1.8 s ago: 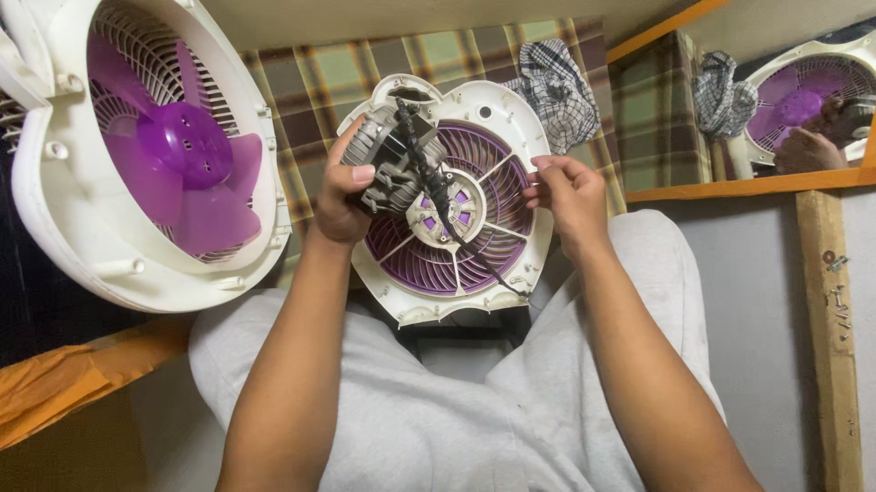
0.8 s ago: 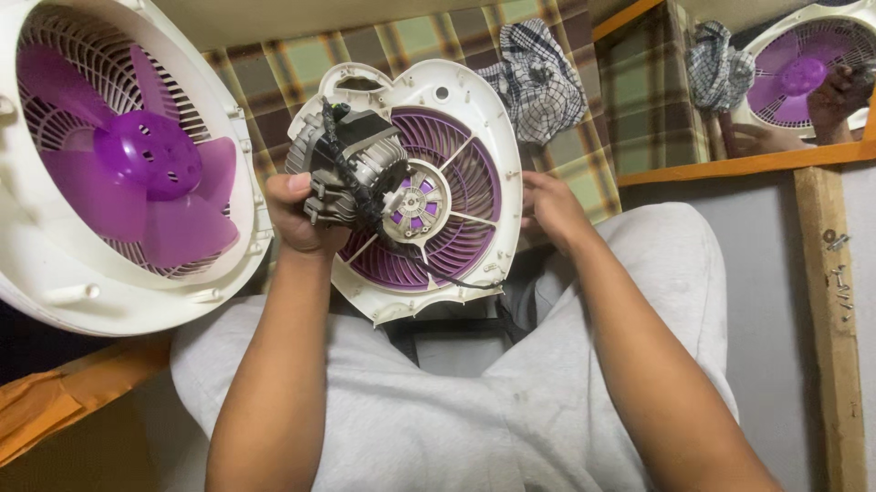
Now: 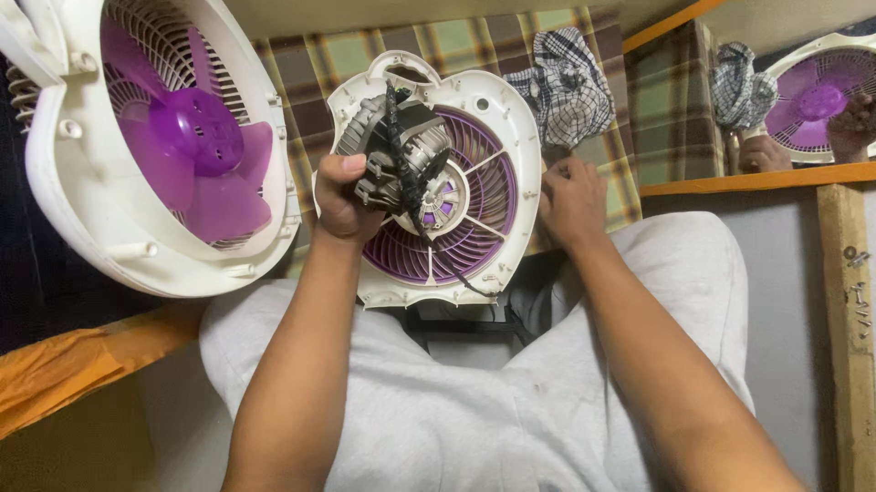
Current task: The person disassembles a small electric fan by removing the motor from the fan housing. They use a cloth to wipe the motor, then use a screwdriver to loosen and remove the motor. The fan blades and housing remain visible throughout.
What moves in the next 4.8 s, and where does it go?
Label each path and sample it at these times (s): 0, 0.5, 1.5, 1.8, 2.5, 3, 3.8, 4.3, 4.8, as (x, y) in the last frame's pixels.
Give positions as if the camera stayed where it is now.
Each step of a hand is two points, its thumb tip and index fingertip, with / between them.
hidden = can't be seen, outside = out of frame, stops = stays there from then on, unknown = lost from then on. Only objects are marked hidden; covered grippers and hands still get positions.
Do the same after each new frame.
gray metal fan motor with black cord: (393, 150) (382, 146) (388, 148) (391, 155) (419, 171) (437, 193) (438, 188) (432, 191) (436, 202)
long metal screws: hidden hidden hidden hidden (567, 165) (561, 159) (558, 163) (582, 144) (509, 175)
left hand: (353, 160)/(394, 124) (341, 155)/(383, 121) (353, 158)/(391, 94) (365, 178)/(389, 115) (429, 215)/(417, 137) (425, 238)/(445, 162) (427, 228)/(439, 155) (426, 175)/(435, 162) (417, 166)/(430, 212)
right hand: (538, 196)/(542, 184) (549, 174)/(537, 163) (417, 200)/(406, 179) (452, 189)/(449, 204) (592, 168)/(585, 183) (587, 159)/(579, 174) (579, 160)/(573, 174) (612, 145)/(598, 160) (536, 178)/(521, 191)

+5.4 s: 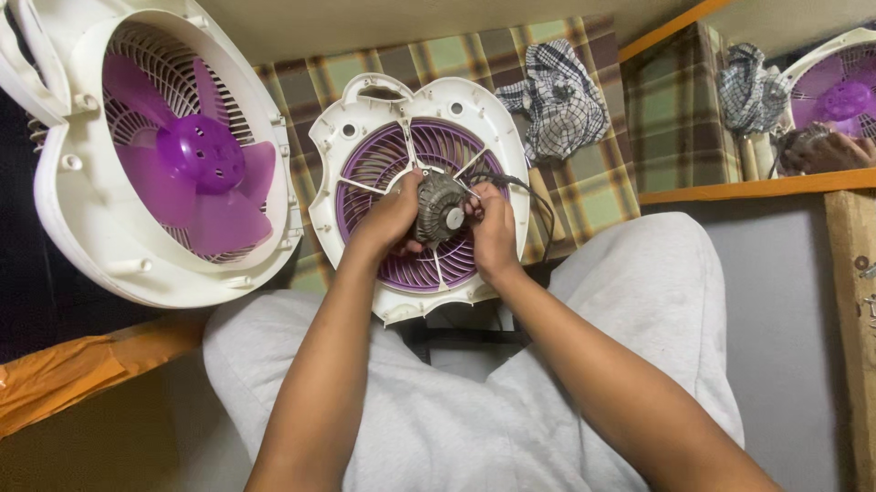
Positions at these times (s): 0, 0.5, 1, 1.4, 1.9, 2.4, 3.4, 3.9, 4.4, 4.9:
gray metal fan motor with black cord: (441, 209) (437, 209) (427, 204) (421, 207) stops
left hand: (414, 170)/(427, 200) (418, 168)/(398, 187) (431, 247)/(410, 161) (432, 248)/(399, 181) (429, 244)/(396, 175) (423, 251)/(398, 182) (422, 255)/(399, 184) (421, 253)/(389, 193) stops
right hand: (487, 193)/(471, 205) (484, 185)/(468, 195) (481, 182)/(469, 190) (483, 175)/(479, 190) (472, 187)/(465, 199) (483, 179)/(474, 198) (464, 214)/(476, 219) (448, 191)/(438, 183) (391, 179)/(389, 177) (391, 181)/(389, 175)

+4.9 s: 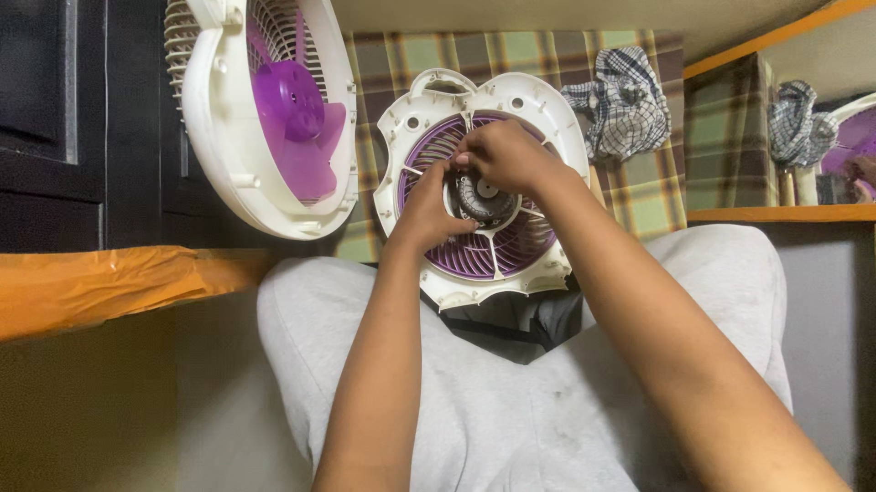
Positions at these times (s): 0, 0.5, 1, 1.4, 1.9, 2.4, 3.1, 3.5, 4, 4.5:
wooden-handled screwdriver: (596, 201) (596, 201) (596, 201) (592, 205) (709, 217) (723, 269) (620, 194) (603, 191) (600, 179) (612, 185)
left hand: (474, 228)/(455, 167) (476, 226)/(455, 170) (471, 229)/(453, 170) (471, 230)/(456, 174) (474, 224)/(457, 166) (488, 237)/(484, 183) (490, 240)/(490, 186) (490, 240)/(492, 189) stops
right hand: (463, 160)/(459, 155) (463, 166)/(457, 159) (592, 161)/(593, 147) (595, 224)/(609, 209) (721, 213)/(728, 203) (728, 274)/(747, 252) (615, 204)/(626, 181) (594, 207)/(610, 179) (604, 198)/(623, 143) (614, 205)/(633, 173)

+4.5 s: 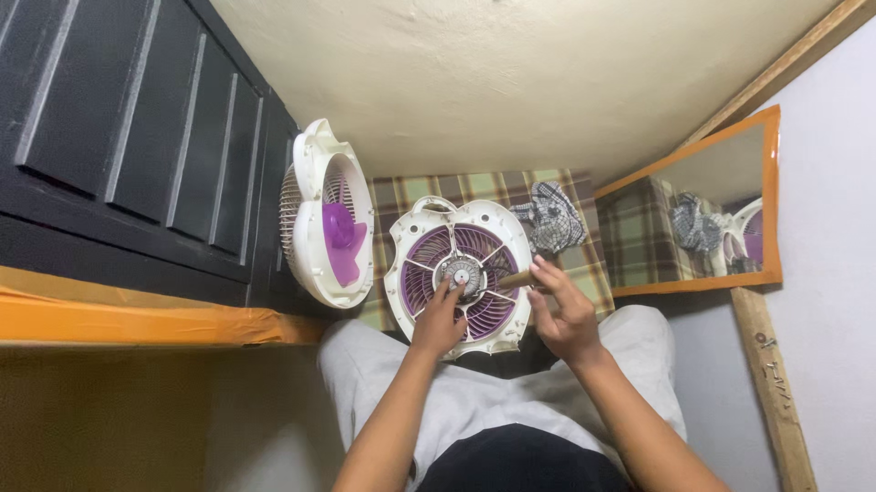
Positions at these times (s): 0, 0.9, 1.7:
right hand: (526, 292)/(531, 271) (515, 295)/(525, 277) (525, 309)/(519, 293)

